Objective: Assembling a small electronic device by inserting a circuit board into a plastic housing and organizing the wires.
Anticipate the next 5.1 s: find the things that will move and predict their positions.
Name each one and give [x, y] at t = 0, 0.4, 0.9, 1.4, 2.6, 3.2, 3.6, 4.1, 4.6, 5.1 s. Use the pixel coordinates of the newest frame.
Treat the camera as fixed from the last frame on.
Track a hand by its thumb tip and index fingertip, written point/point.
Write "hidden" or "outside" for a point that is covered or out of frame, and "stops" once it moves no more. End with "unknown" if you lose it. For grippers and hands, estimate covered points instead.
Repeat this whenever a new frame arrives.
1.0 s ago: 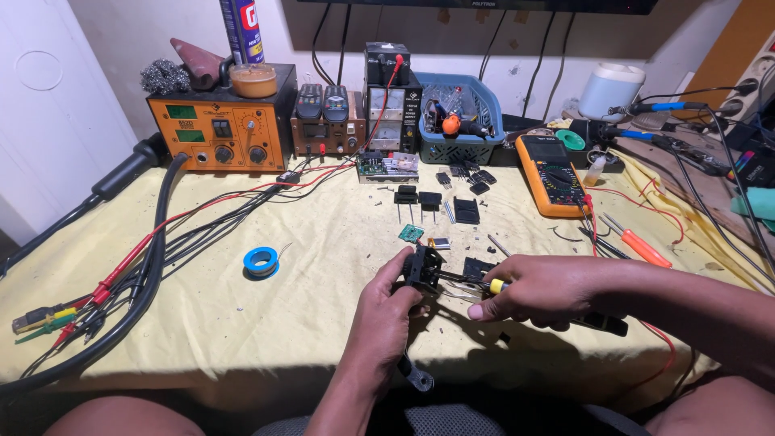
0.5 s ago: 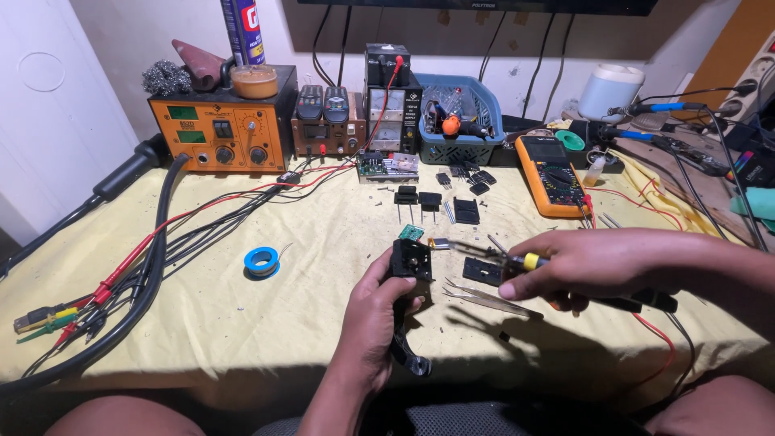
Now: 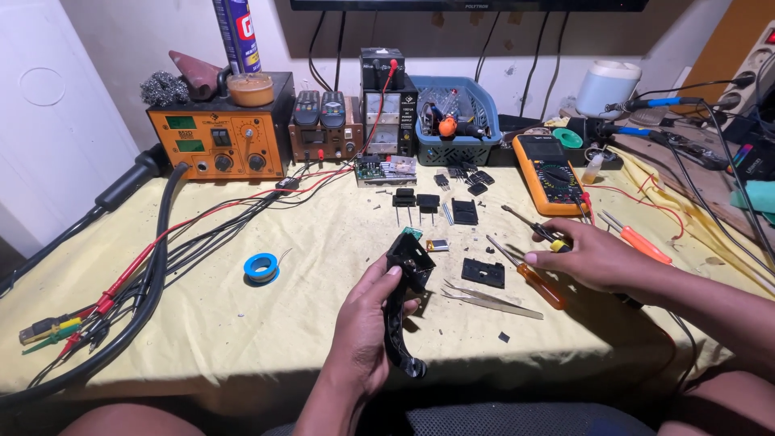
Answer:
left hand: [399, 271]/[393, 254] [405, 277]/[399, 252] [405, 289]/[400, 247] [409, 287]/[399, 245] [420, 287]/[405, 242] [420, 287]/[406, 244] [421, 287]/[407, 243] [412, 284]/[406, 244] [407, 291]/[411, 242] [404, 289]/[405, 248]
right hand: [527, 254]/[543, 226] [526, 262]/[541, 246] [555, 265]/[551, 233] [555, 270]/[555, 232] [443, 288]/[439, 251] [430, 278]/[423, 257] [433, 278]/[429, 260] [427, 271]/[430, 241] [434, 245]/[445, 270] [426, 271]/[420, 246]

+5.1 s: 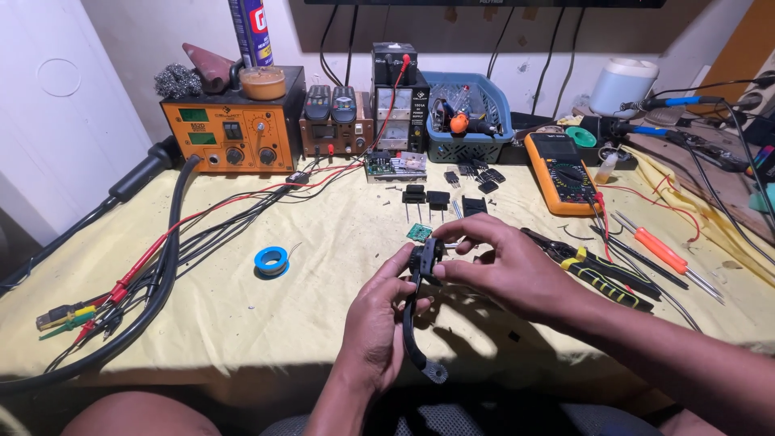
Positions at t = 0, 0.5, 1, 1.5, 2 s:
right hand: [436, 269]/[430, 243] [449, 295]/[440, 291] [460, 279]/[451, 270] [449, 302]/[428, 293] [470, 299]/[453, 301]

